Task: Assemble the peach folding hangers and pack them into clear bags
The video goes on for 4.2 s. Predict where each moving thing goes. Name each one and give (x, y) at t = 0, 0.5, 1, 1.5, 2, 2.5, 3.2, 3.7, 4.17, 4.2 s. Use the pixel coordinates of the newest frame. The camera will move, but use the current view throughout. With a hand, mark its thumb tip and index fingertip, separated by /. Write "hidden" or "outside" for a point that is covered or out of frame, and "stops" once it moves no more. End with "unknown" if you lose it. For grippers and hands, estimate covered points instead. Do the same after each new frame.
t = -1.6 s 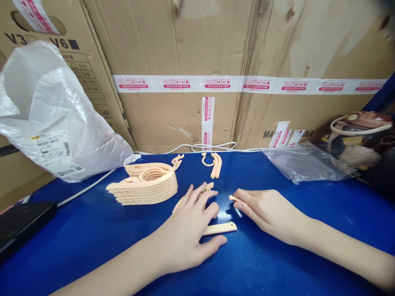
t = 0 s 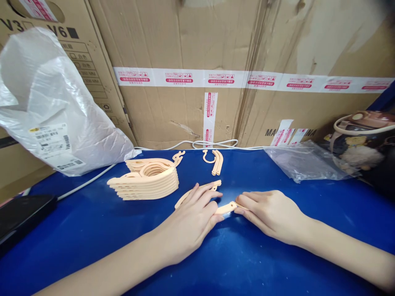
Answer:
peach folding hanger: (217, 207) (219, 209) (218, 211) (218, 211) (219, 211) (220, 212) (215, 221) (215, 228) stops
peach hanger end piece: (241, 206) (246, 210) (246, 211) (246, 212) (246, 212) (246, 215) (239, 200) (232, 223) (246, 227) (246, 226)
left hand: (220, 216)/(226, 212) (221, 218)/(227, 214) (221, 220)/(224, 221) (220, 219)/(225, 214) (222, 220)/(220, 224) (222, 221)/(219, 225) (204, 207)/(208, 203) (211, 205)/(216, 194) (214, 207)/(217, 196) (214, 207)/(217, 196)
right hand: (237, 209)/(244, 215) (238, 210)/(245, 215) (237, 210)/(247, 216) (237, 211)/(248, 216) (237, 215)/(251, 220) (237, 214)/(249, 221) (246, 212)/(240, 217) (246, 221)/(241, 239) (250, 237)/(232, 240) (249, 233)/(232, 237)

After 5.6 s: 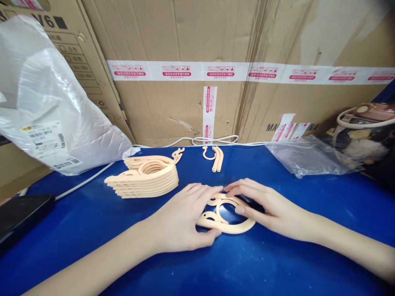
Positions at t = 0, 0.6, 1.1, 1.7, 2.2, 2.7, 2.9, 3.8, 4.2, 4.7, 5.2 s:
peach folding hanger: (222, 214) (221, 200) (223, 200) (151, 151) (144, 163) stops
peach hanger end piece: (210, 216) (209, 206) (212, 208) (131, 158) (126, 169) stops
left hand: (216, 231)/(225, 193) (216, 221)/(223, 181) (232, 232)/(228, 180) (154, 165)/(157, 136) (146, 172)/(149, 147) (147, 172)/(150, 149) (147, 172)/(151, 149) (143, 178)/(149, 149) (121, 149)/(127, 142) (125, 159)/(129, 158) (126, 159)/(130, 156)
right hand: (237, 209)/(228, 201) (240, 191)/(244, 203) (243, 193)/(250, 206) (238, 210)/(227, 185) (238, 214)/(223, 185) stops

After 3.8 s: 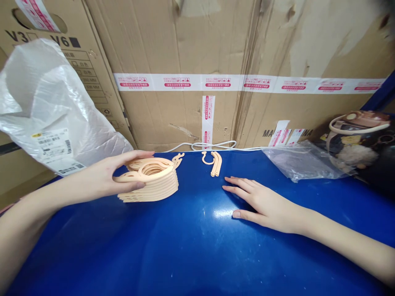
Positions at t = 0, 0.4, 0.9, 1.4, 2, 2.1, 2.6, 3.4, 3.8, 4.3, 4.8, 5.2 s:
peach hanger end piece: (178, 159) (178, 159) (178, 159) (178, 159) (178, 159) (178, 159) (178, 159) (178, 159) (176, 159) (175, 160) (191, 167) (214, 195)
left hand: (145, 182)/(151, 155) (126, 155)/(131, 148) (129, 164)/(131, 163) (130, 164)/(133, 161) (131, 164)/(133, 161) (131, 164)/(133, 161) (132, 166)/(133, 161) (126, 165)/(130, 158) (175, 179)/(188, 165) (186, 171)/(187, 169) (212, 183)/(211, 179) (195, 199)/(200, 200)

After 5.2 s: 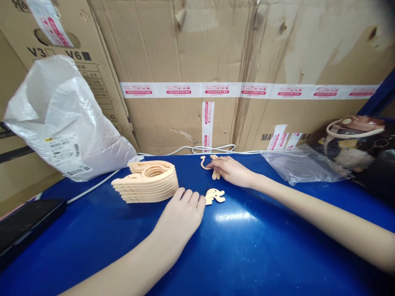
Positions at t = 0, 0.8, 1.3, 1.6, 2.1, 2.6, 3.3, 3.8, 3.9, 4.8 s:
peach hanger end piece: (211, 197) (214, 215) (199, 208) (203, 195) (201, 191) stops
peach hanger hook: (204, 165) (195, 189) (211, 198) (229, 201) (231, 201) stops
curved peach hanger arm: (215, 173) (215, 173) (215, 173) (215, 173) (215, 166) (223, 169) (219, 219) (222, 221) (223, 220) (223, 215)
curved peach hanger arm: (218, 174) (218, 174) (218, 174) (218, 174) (218, 164) (223, 166) (219, 213) (223, 210) stops
left hand: (194, 200)/(198, 201) (199, 217)/(206, 219) (178, 214)/(187, 217) (185, 203)/(195, 200) (207, 215)/(206, 196) (209, 216)/(207, 190) (208, 225)/(209, 221) (205, 219)/(201, 220) (206, 218)/(202, 219) (204, 219)/(202, 217)
right hand: (217, 169)/(206, 168) (213, 194)/(198, 195) (233, 206)/(219, 206) (249, 204)/(236, 202) (213, 164)/(216, 159) (230, 172)/(231, 165) (239, 224)/(233, 219) (236, 191)/(232, 198) (236, 193)/(229, 198) (237, 185)/(229, 185)

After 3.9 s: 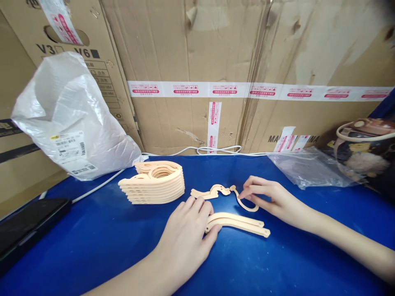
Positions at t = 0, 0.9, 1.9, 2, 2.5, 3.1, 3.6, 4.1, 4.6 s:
peach hanger hook: (241, 203) (241, 202) (245, 203) (245, 203) (244, 201) (230, 179) (231, 183) (231, 185) (232, 188)
curved peach hanger arm: (237, 225) (237, 220) (238, 221) (241, 224) (240, 228) (161, 231) (208, 202) (203, 205) (199, 209)
left hand: (216, 221)/(212, 223) (214, 223)/(211, 220) (217, 226)/(216, 230) (217, 226)/(215, 234) (226, 206)/(222, 212) (209, 217)/(212, 220) (214, 209)/(217, 204) (224, 212)/(220, 216) (223, 215)/(220, 209)
right hand: (248, 195)/(239, 201) (247, 187)/(238, 188) (248, 191)/(237, 188) (249, 191)/(241, 189) (248, 188)/(244, 188) (228, 185)/(230, 193) (228, 192)/(229, 188) (229, 193)/(227, 182) (229, 200)/(229, 185)

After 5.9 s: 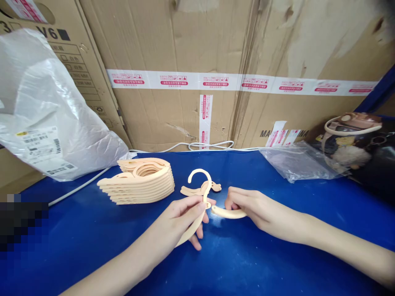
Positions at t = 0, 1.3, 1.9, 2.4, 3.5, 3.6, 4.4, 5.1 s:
peach hanger end piece: (199, 190) (199, 190) (199, 190) (199, 190) (199, 190) (199, 190) (214, 186) (209, 192)
peach hanger hook: (206, 183) (209, 191) (210, 192) (220, 200) (228, 180) (231, 179) (230, 185) (229, 191)
curved peach hanger arm: (191, 229) (190, 247) (193, 246) (199, 236) (221, 233) (219, 229) (228, 210) (223, 225)
curved peach hanger arm: (235, 215) (234, 219) (236, 219) (235, 219) (234, 179) (237, 178) (234, 180) (238, 187)
left hand: (214, 204)/(218, 207) (219, 211)/(224, 213) (220, 211)/(221, 231) (218, 232)/(212, 244) (218, 240)/(216, 238) (217, 236)/(216, 233) (218, 200)/(224, 196) (200, 192)/(210, 192)
right hand: (239, 205)/(230, 217) (224, 228)/(219, 225) (223, 226)/(222, 230) (224, 236)/(229, 212) (235, 192)/(238, 196) (238, 190)/(238, 189) (240, 186)/(234, 184) (228, 229)/(229, 232)

